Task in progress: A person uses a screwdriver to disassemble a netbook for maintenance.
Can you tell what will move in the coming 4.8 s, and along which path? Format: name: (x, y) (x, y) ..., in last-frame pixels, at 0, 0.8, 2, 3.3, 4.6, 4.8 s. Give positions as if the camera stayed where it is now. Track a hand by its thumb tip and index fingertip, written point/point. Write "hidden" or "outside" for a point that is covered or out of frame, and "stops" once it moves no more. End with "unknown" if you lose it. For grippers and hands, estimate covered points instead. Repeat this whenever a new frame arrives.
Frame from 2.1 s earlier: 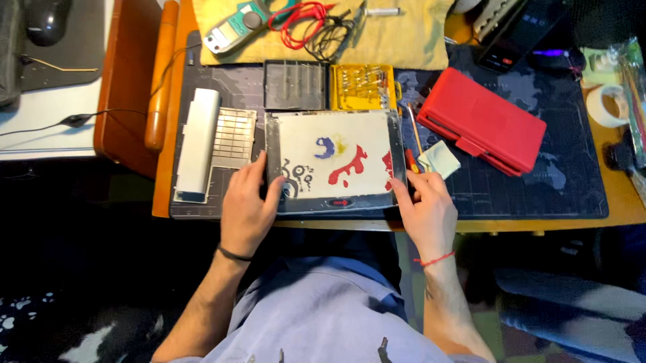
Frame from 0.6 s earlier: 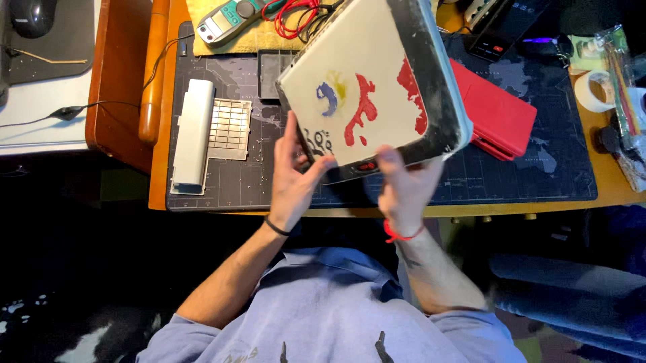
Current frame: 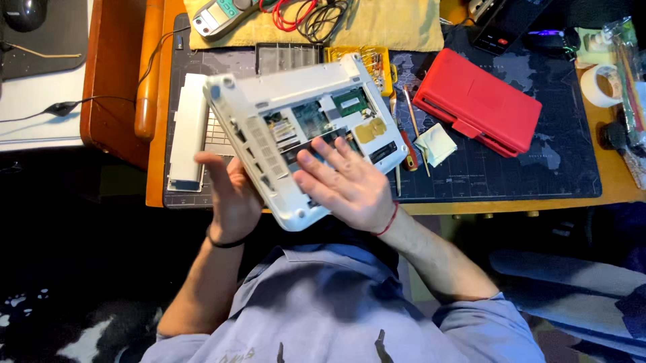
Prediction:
white netbook with painted lid: (306, 139) (318, 151) (335, 147) (333, 142) stops
red and yellow screwdriver: (407, 147) (407, 147) (407, 147) (431, 131) (351, 73) (335, 51)
left hand: (203, 151)/(275, 137) (248, 138)/(277, 134) (281, 134)/(268, 131) (263, 127)/(265, 116) (272, 144)/(274, 147) (274, 138)/(274, 125)
right hand: (308, 193)/(295, 179) (396, 161)/(396, 138) (391, 168)/(404, 141) (426, 141)/(435, 134) (350, 82)/(361, 60) (332, 67)/(334, 38)

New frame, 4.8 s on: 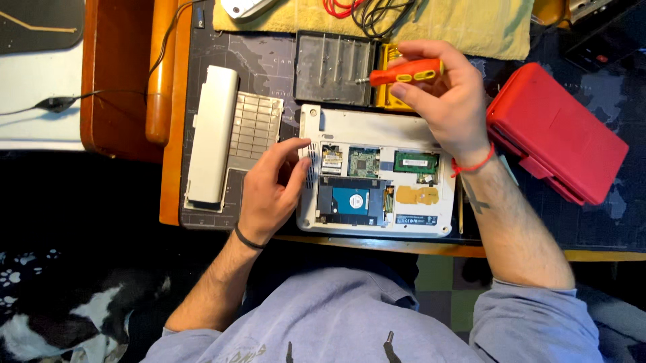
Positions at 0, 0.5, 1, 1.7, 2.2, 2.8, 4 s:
red and yellow screwdriver: (404, 73) (382, 37) (377, 34) (392, 24) (429, 142) (422, 177) (374, 28)
left hand: (308, 163)/(309, 146) (306, 163)/(309, 148) (307, 164)/(310, 147) (306, 163)/(310, 153) (294, 166)/(303, 175) (293, 161)/(301, 173) (306, 161)/(308, 145)
right hand: (393, 85)/(403, 51) (370, 48)/(380, 22) (366, 46)/(376, 14) (388, 37)/(402, 10) (428, 153)/(421, 135) (422, 190)/(424, 170) (369, 41)/(375, 16)

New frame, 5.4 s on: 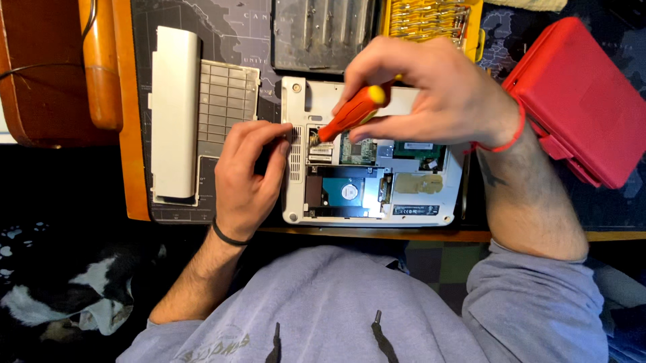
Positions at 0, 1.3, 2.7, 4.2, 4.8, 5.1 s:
red and yellow screwdriver: (350, 114) (502, 111) (502, 117) (485, 148) (503, 120) (477, 120)
left hand: (284, 142)/(287, 127) (283, 142)/(291, 135) (274, 133)/(282, 129) (260, 154)/(271, 154) (291, 157)/(294, 143) (294, 152)/(294, 129)
right hand: (351, 144)/(345, 103) (497, 119)/(527, 92) (496, 123)/(516, 91) (471, 155)/(490, 156) (496, 122)/(521, 105) (473, 124)/(484, 100)

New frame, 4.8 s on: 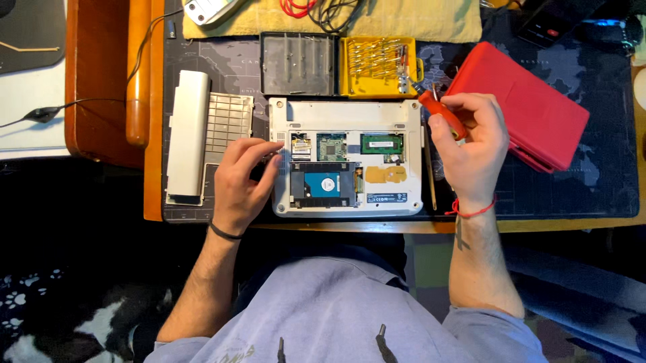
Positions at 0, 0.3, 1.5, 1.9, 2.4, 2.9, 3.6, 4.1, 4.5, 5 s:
red and yellow screwdriver: (439, 111) (420, 114) (323, 41) (324, 39) (339, 29) (373, 61) (383, 79) (384, 95) (367, 92) (368, 94)
tiny screw: hidden hidden (299, 60) (299, 60) (312, 81) (324, 103) (332, 113) (324, 106) (332, 113) (337, 115)
left hand: (278, 155)/(281, 144) (281, 152)/(280, 132) (272, 151)/(278, 138) (272, 150)/(277, 138) (270, 149)/(275, 138) (303, 122)/(305, 107) (334, 117)/(330, 112) (322, 105)/(323, 109) (329, 115)/(330, 109) (331, 116)/(336, 106)
right hand: (434, 113)/(449, 98) (417, 117)/(423, 99) (319, 55)/(324, 23) (320, 52)/(327, 21) (335, 41)/(343, 7) (374, 64)/(384, 38) (385, 82)/(394, 58) (382, 101)/(386, 68) (381, 78)/(362, 91) (338, 120)/(359, 113)

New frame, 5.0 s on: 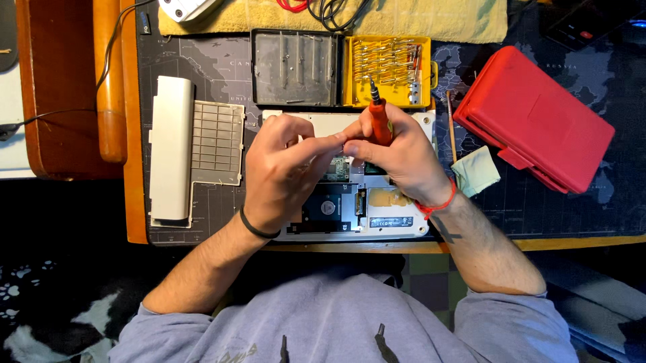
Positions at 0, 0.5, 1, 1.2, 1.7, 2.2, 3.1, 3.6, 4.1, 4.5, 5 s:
red and yellow screwdriver: (380, 117) (385, 113) (388, 114) (379, 118) (368, 118) (379, 131) (370, 132) (379, 131) (377, 134) (373, 134) (382, 137)
tiny screw: (343, 141) (349, 140) (347, 139) (345, 144) (328, 139) (317, 128) (323, 133) (316, 128) (319, 132) stops
left hand: (337, 145)/(343, 136) (333, 145)/(349, 133) (336, 143)/(345, 131) (333, 143)/(341, 142) (327, 140)/(329, 137) (311, 128)/(313, 124) (318, 130)/(319, 127) (313, 131)/(312, 124) (313, 132)/(314, 127) (314, 135)/(317, 130) (311, 132)/(319, 130)
right hand: (344, 144)/(368, 139) (350, 142)/(370, 128) (350, 143)/(368, 127) (348, 149)/(364, 132) (365, 135)/(360, 132) (372, 135)/(376, 114) (370, 130)/(372, 118) (372, 133)/(378, 117) (376, 135)/(379, 123) (381, 132)/(376, 127) (374, 144)/(385, 119)

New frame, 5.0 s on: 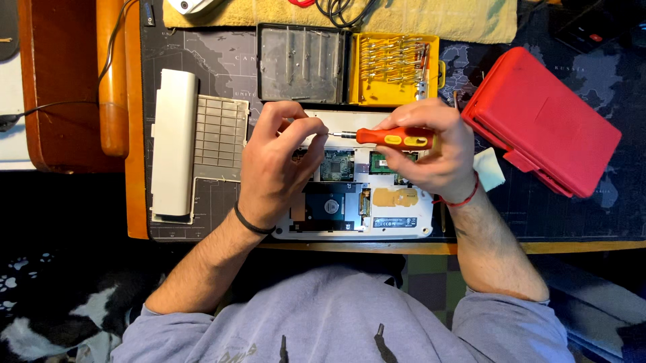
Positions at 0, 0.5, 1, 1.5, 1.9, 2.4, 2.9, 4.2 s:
red and yellow screwdriver: (390, 138) (394, 127) (362, 90) (347, 83) (356, 83) (333, 115) (359, 108) (406, 130)
tiny screw: (328, 133) (329, 128) (326, 68) (307, 60) hidden hidden hidden hidden
left hand: (318, 131)/(326, 130) (315, 133)/(320, 130) (300, 139)/(303, 139) (300, 141)/(302, 143) (290, 137)/(292, 137) (277, 130)/(278, 132) (287, 133)/(287, 135) (319, 150)/(321, 149)
right hand: (381, 145)/(394, 121) (385, 135)/(402, 112) (357, 105)/(362, 75) (348, 100)/(344, 66) (350, 99)/(352, 68) (334, 125)/(328, 103) (363, 115)/(357, 97) (417, 133)/(406, 115)

